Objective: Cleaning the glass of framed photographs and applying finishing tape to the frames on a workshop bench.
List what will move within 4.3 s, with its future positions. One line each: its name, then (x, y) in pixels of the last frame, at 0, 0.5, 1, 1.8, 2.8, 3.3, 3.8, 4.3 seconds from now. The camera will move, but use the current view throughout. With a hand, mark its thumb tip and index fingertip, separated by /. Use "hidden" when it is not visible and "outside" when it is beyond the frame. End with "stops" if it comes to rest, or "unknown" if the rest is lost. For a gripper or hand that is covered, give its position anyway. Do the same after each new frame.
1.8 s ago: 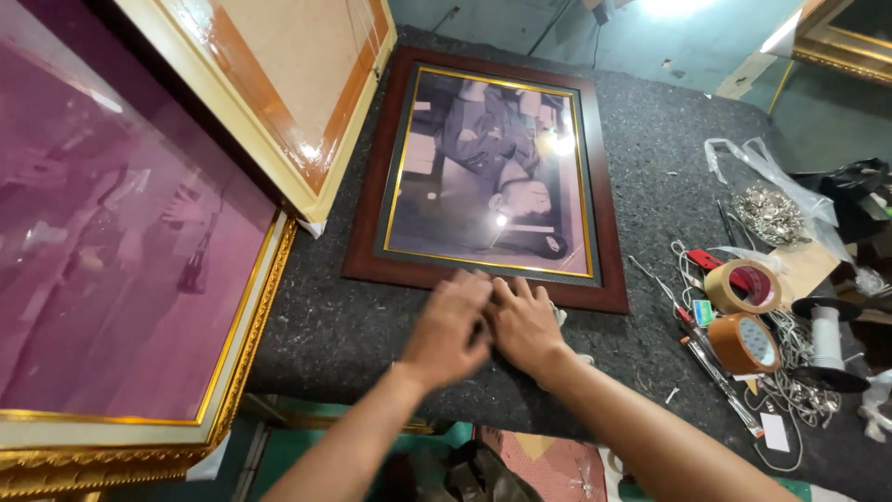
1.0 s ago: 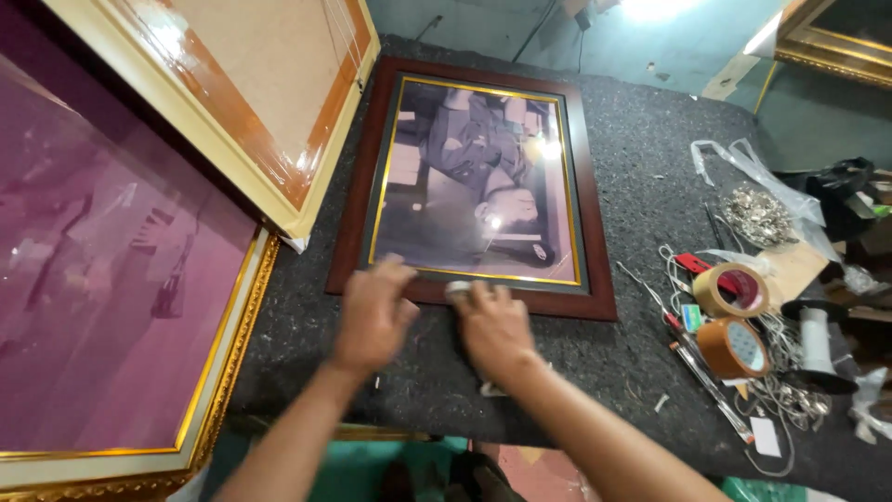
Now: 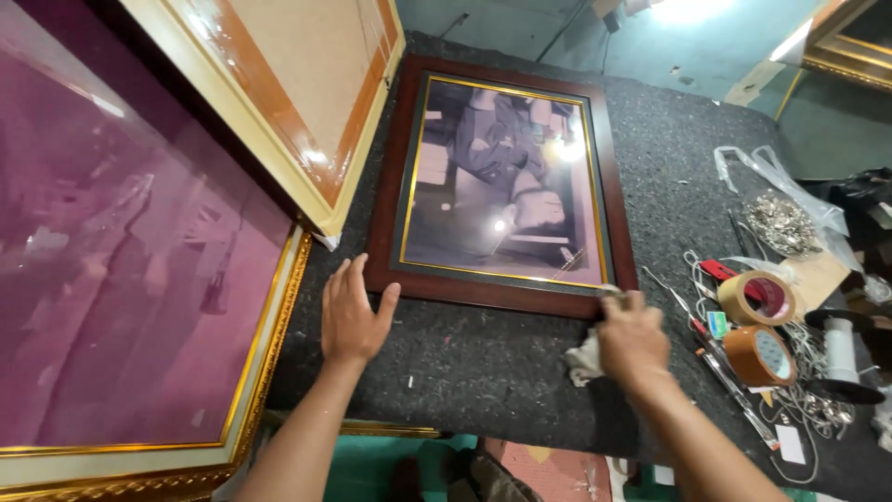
grey wiping rag: (592, 349) (395, 268) (399, 256) (507, 215) (473, 253) (462, 165) (453, 199) (472, 131)
left hand: (398, 286)/(363, 255) (381, 277)/(346, 245) (394, 272)/(358, 238) (408, 215)/(371, 205) (420, 197)/(411, 193) (412, 190)/(407, 179) (407, 125)/(408, 122) (440, 123)/(425, 116)
right hand: (613, 331)/(609, 303) (369, 270)/(371, 256) (390, 286)/(375, 272) (498, 208)/(488, 203) (451, 256)/(449, 252) (434, 132)/(431, 133) (431, 192)/(421, 192) (450, 106)/(445, 103)

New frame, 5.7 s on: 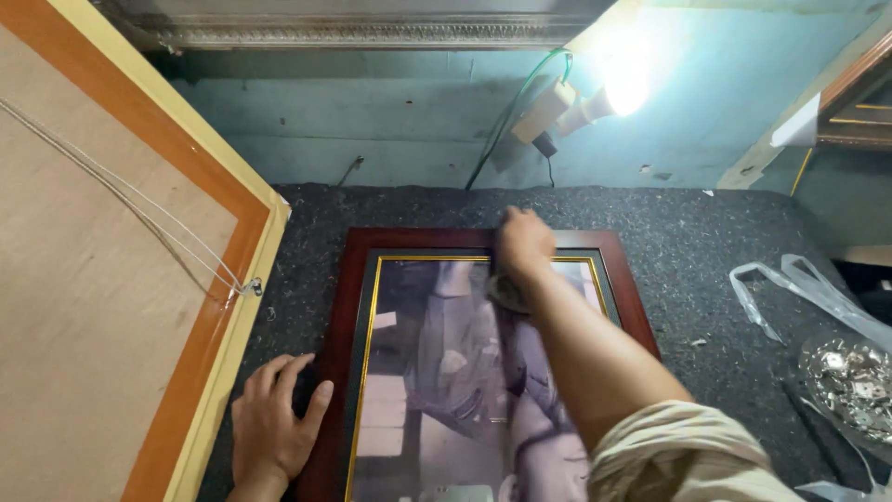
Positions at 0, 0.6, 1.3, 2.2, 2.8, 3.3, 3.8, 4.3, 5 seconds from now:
grey wiping rag: (506, 279) (616, 290) (633, 315) (585, 277) outside outside outside outside outside
left hand: (326, 382)/(312, 357) (326, 380)/(312, 356) (333, 387)/(315, 357) (327, 384)/(312, 358) outside/(293, 464) outside outside outside outside
right hand: (515, 223)/(506, 224) (608, 242)/(606, 241) (614, 266)/(617, 264) (570, 230)/(570, 236) outside outside outside outside outside

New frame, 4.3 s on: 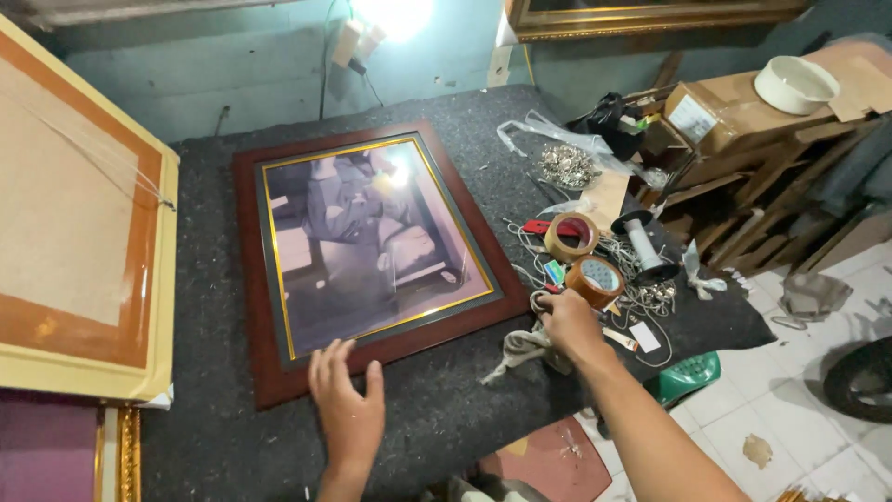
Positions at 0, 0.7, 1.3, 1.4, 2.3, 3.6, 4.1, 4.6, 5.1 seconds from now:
portrait photo in dark red wooden frame: (369, 245) (369, 245) (369, 245) (369, 245) (369, 245) (381, 253) (307, 260) (215, 383) (235, 389)
grey wiping rag: (530, 346) (521, 274) (524, 266) (520, 272) (528, 197) stops
tan tape roll with red core: (571, 236) (573, 225) (573, 235) (570, 238) (578, 204) stops
orange-brown tape roll: (595, 280) (595, 280) (595, 280) (595, 280) (590, 239) (579, 234) stops
left hand: (371, 366)/(352, 344) (498, 268)/(491, 286) (542, 257)/(556, 249) (556, 228)/(550, 214) (605, 245)/(607, 212) (285, 288)/(256, 312) (169, 164)/(65, 190) (120, 321)/outside (326, 124)/(150, 61)
right hand: (542, 314)/(534, 303) (575, 214)/(571, 213) (608, 207)/(605, 200) (601, 213)/(596, 201) (638, 169)/(629, 167) (482, 236)/(495, 226) unknown

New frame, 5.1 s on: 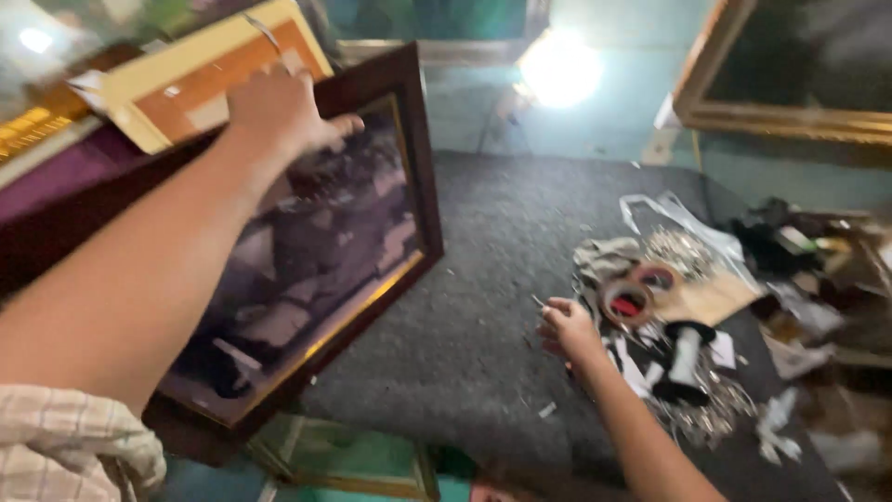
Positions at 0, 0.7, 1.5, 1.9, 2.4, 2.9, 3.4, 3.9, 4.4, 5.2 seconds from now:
portrait photo in dark red wooden frame: (286, 258) (325, 260) (365, 256) (348, 250) (360, 247) (376, 238) (374, 241) (342, 246) (333, 257) (327, 258)
metal stapler with orange tip: (598, 418) (598, 418) (598, 418) (598, 418) (598, 418) (598, 418) (598, 418) (598, 418) (598, 418) (595, 400)
small white paper card: hidden hidden (665, 385) (654, 296) (527, 89) (486, 89) (478, 90) (474, 83) (472, 79) (477, 87)
left hand: (363, 125)/(301, 80) (390, 104)/(334, 106) (432, 95)/(378, 93) (464, 58)/(413, 91) (504, 48)/(454, 89) (503, 88)/(456, 102) (500, 92)/(455, 102) (491, 87)/(476, 82) (480, 91)/(447, 84) (485, 87)/(449, 96)
right hand: (545, 310)/(548, 303) (620, 397)/(637, 357) (640, 378)/(656, 367) (656, 272)/(651, 278) (538, 93)/(544, 80) (495, 98)/(521, 85) (492, 124)/(490, 93) (483, 105)/(480, 109) (613, 329)/(633, 332) (590, 387)/(597, 375)

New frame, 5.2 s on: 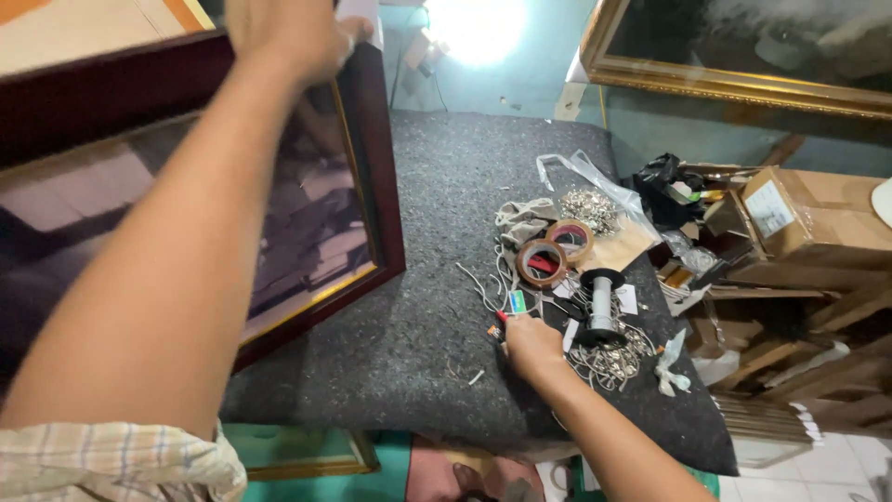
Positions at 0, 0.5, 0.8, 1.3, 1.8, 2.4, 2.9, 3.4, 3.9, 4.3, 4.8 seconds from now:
portrait photo in dark red wooden frame: (188, 237) (181, 305) (262, 372) outside outside outside (430, 471) (372, 358) (341, 342) (370, 400) outside
metal stapler with orange tip: (513, 356) (520, 297) (586, 281) (630, 295) (635, 338) (624, 338) (650, 237) (632, 151) (586, 137) (676, 166) (652, 274)
small white paper card: (362, 20) (444, 56) (508, 149) (604, 330) (628, 372) (620, 369) (617, 269) (549, 154) (522, 131) (585, 182) (621, 314)
left hand: (373, 21)/(329, 30) (436, 86)/(404, 63) (500, 171)/(486, 148) (603, 327)/(592, 318) (609, 362)/(614, 359) (604, 363)/(608, 358) (615, 286)/(608, 253) (557, 158)/(548, 147) (544, 128)/(511, 76) (577, 194)/(557, 195) (654, 337)/(636, 320)
right hand: (507, 346)/(514, 334) (503, 254)/(513, 252) (541, 211)/(555, 233) (593, 325)/(571, 272) (617, 355)/(588, 314) (603, 347)/(580, 319) (594, 195)/(592, 221) (564, 175)/(541, 147) (521, 143)/(505, 105) (604, 203)/(565, 180) (622, 337)/(581, 260)

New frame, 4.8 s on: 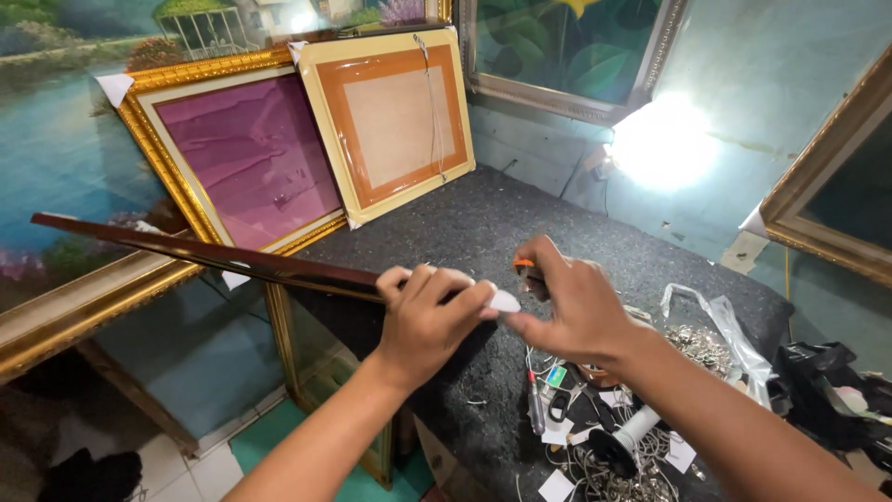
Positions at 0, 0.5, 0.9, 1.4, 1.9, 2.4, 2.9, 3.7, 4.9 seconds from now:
portrait photo in dark red wooden frame: (279, 276) (261, 291) (262, 284) (280, 237) (350, 199) (367, 192) (421, 166) (415, 163) (449, 174)
metal stapler with orange tip: (530, 276) (495, 311) (517, 318) (533, 257) (540, 187) (547, 119) (562, 213) (551, 437) (412, 105)
small white paper card: (503, 301) (489, 335) (486, 328) (495, 250) (526, 137) (539, 79) hidden hidden hidden
small white paper card: (556, 487) (556, 487) (556, 487) hidden hidden hidden hidden (538, 437) (361, 110)
left hand: (495, 306)/(491, 290) (482, 343)/(481, 323) (486, 338)/(477, 313) (494, 265)/(471, 240) (214, 124)/(134, 123) (236, 162)/(242, 157) (360, 148)/(359, 140) (350, 138)/(358, 137) (357, 135)/(369, 118)
right hand: (506, 330)/(517, 271) (485, 353)/(470, 293) (491, 339)/(478, 303) (495, 259)/(490, 239) (540, 126)/(536, 121) (550, 63)/(556, 57) (548, 165)/(555, 160) (523, 433)/(556, 435) (385, 107)/(393, 103)

